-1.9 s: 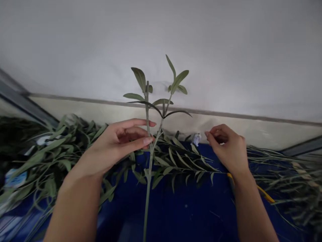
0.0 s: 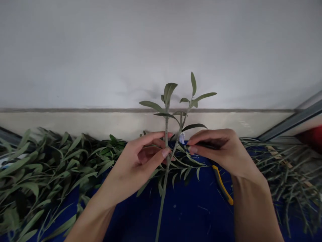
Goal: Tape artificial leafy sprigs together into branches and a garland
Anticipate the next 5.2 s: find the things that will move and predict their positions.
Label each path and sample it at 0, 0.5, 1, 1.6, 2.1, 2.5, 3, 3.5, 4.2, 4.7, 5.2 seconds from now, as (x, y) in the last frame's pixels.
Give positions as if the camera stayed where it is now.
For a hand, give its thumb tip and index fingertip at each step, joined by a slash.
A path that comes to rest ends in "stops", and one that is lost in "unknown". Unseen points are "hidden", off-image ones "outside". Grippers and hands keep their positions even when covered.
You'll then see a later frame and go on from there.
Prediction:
forked artificial branch with long stem: (169, 160) (167, 162) (168, 164) (168, 169) (168, 170) (162, 167) (163, 167) (164, 167) (163, 163) (172, 163) (168, 168)
small pale green leaf: (193, 151) (190, 150) (189, 150) (196, 148) (196, 147) (193, 148) (195, 145) (194, 146) (186, 146) (192, 136) (186, 141)
left hand: (173, 150)/(173, 136) (173, 151)/(173, 138) (173, 153)/(175, 139) (176, 160)/(176, 146) (173, 160)/(176, 147) (170, 156)/(172, 144) (172, 154)/(173, 142) (171, 155)/(171, 142) (169, 146)/(172, 137) (171, 144)/(173, 137) (165, 145)/(165, 145)
right hand: (187, 150)/(188, 144) (184, 146)/(195, 145) (183, 147)/(201, 145) (182, 157)/(192, 148) (182, 162)/(191, 150) (180, 159)/(197, 148) (181, 153)/(183, 148) (180, 155)/(182, 149) (193, 136)/(197, 135) (243, 116)/(243, 130) (204, 142)/(201, 137)

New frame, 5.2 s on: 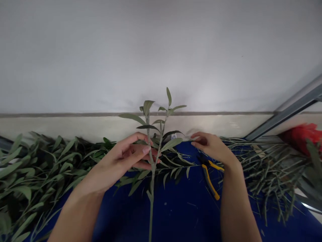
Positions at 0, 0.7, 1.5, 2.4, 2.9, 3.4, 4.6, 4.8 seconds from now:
forked artificial branch with long stem: (153, 168) (167, 154) (184, 180) (192, 184) stops
small pale green leaf: (172, 144) (189, 146) (248, 178) hidden hidden hidden hidden hidden
long olive leaf sprig: hidden hidden hidden (156, 144) (172, 128) (187, 136) (212, 89) (208, 93)
left hand: (153, 148)/(154, 148) (168, 158)/(175, 150) (211, 172)/(206, 169) (139, 134)/(141, 133) (142, 133)/(135, 110) (156, 147)/(155, 142) (180, 151)/(179, 138) (180, 151)/(179, 137)
right hand: (193, 143)/(191, 139) (213, 127)/(212, 128) (236, 132)/(233, 132) (169, 154)/(171, 148) (200, 138)/(198, 137) (213, 133)/(209, 134) (184, 124)/(185, 123) (183, 125)/(184, 124)

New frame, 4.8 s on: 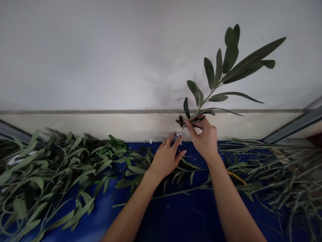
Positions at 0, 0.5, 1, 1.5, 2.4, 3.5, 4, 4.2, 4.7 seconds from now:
long olive leaf sprig: (217, 86) (217, 87) (233, 89) (220, 93) (229, 91) (275, 88) (182, 135) (187, 135) (188, 135)
left hand: (184, 151)/(183, 137) (184, 152)/(183, 137) (184, 153)/(183, 137) (184, 152)/(183, 137) (184, 153)/(184, 137) (170, 143)/(174, 135) (154, 136)/(158, 133) (159, 137)/(164, 132) (163, 141)/(169, 135)
right hand: (188, 123)/(189, 122) (185, 123)/(188, 123) (192, 121)/(194, 119) (187, 124)/(190, 121) (191, 123)/(194, 120) (232, 126)/(238, 124) (215, 141)/(225, 149) (220, 140)/(230, 145) (219, 141)/(228, 145)

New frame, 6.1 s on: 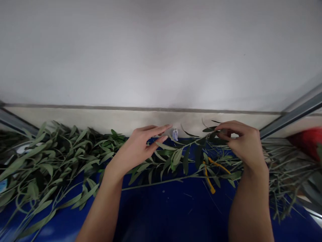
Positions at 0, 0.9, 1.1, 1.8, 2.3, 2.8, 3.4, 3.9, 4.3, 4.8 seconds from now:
forked artificial branch with long stem: (189, 177) (189, 177) (185, 175) (193, 173) (197, 174) (198, 174) (197, 174) (196, 175) (192, 175) (188, 178)
small pale green leaf: hidden (233, 174) (234, 173) (235, 172) (246, 174) (247, 175) (248, 176) (245, 176) (234, 172) hidden
long olive leaf sprig: (190, 143) (297, 131) (321, 146) outside outside (303, 155) (297, 156) (296, 156) (250, 161) (250, 161)
left hand: (165, 138)/(175, 127) (193, 166)/(192, 170) (202, 167)/(202, 166) (202, 168)/(216, 160) (202, 171)/(219, 169) (202, 172)/(221, 170) (202, 172)/(221, 171) (202, 172)/(218, 171) (201, 175)/(215, 176) (157, 140)/(161, 141)
right hand: (220, 134)/(216, 132) (252, 144)/(250, 145) (258, 153)/(261, 158) (252, 157)/(254, 159) (256, 159)/(260, 162) (256, 160)/(260, 163) (250, 160)/(253, 162) (247, 158)/(244, 163) (258, 164)/(262, 178) (177, 148)/(175, 148)

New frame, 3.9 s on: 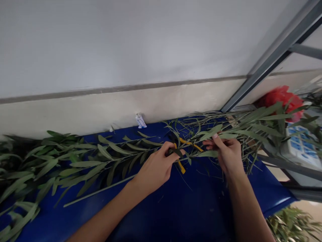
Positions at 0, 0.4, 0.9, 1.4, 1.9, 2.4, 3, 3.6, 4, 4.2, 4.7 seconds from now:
forked artificial branch with long stem: (166, 162) (163, 163) (159, 167) (159, 167) (159, 167) (159, 167) (159, 167) (159, 167) (159, 167) (159, 167) (152, 168)
small pale green leaf: (208, 154) (198, 153) hidden hidden hidden hidden hidden hidden hidden hidden hidden
long olive leaf sprig: (247, 126) (205, 142) stops
olive sprig with a bright green leaf: hidden hidden (106, 149) (80, 146) outside (119, 25) (99, 46) (105, 35) (128, 22) (156, 32) (201, 163)
left hand: (168, 159)/(184, 154) (166, 163)/(181, 160) (91, 139)/(105, 138) outside/(26, 128) outside (81, 125)/(94, 117) (131, 137)/(137, 124) (129, 138)/(136, 125) (127, 140)/(134, 128) (125, 141)/(133, 131) (133, 179)/(132, 180)
right hand: (211, 134)/(210, 140) (220, 139)/(225, 151) (139, 139)/(137, 140) (131, 136)/(125, 136) (142, 127)/(131, 127) (148, 100)/(152, 97) (130, 100)/(131, 102) (135, 96)/(136, 97) (148, 92)/(151, 91) (161, 95)/(167, 94) (182, 159)/(186, 158)

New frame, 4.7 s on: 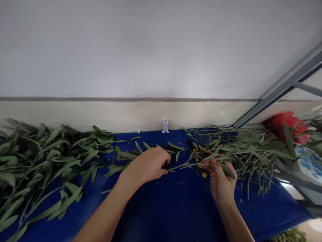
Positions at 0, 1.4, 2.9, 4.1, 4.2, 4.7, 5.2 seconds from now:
olive sprig with a bright green leaf: (244, 152) (245, 158) (243, 156) (235, 176) stops
olive sprig with paired narrow leaves: (141, 157) (141, 157) (141, 157) (141, 157) (141, 157) (146, 164) (148, 155)
left hand: (167, 172)/(166, 172) (173, 174)/(174, 173) (173, 174)/(174, 174) (162, 159)/(163, 151) (159, 147)/(160, 144) (172, 137)/(172, 140) (154, 151)/(155, 148)
right hand: (211, 159)/(213, 158) (208, 163)/(206, 164) (202, 165)/(202, 162) (185, 152)/(185, 152) (177, 153)/(177, 152) (172, 158)/(166, 159) (167, 148)/(165, 148)

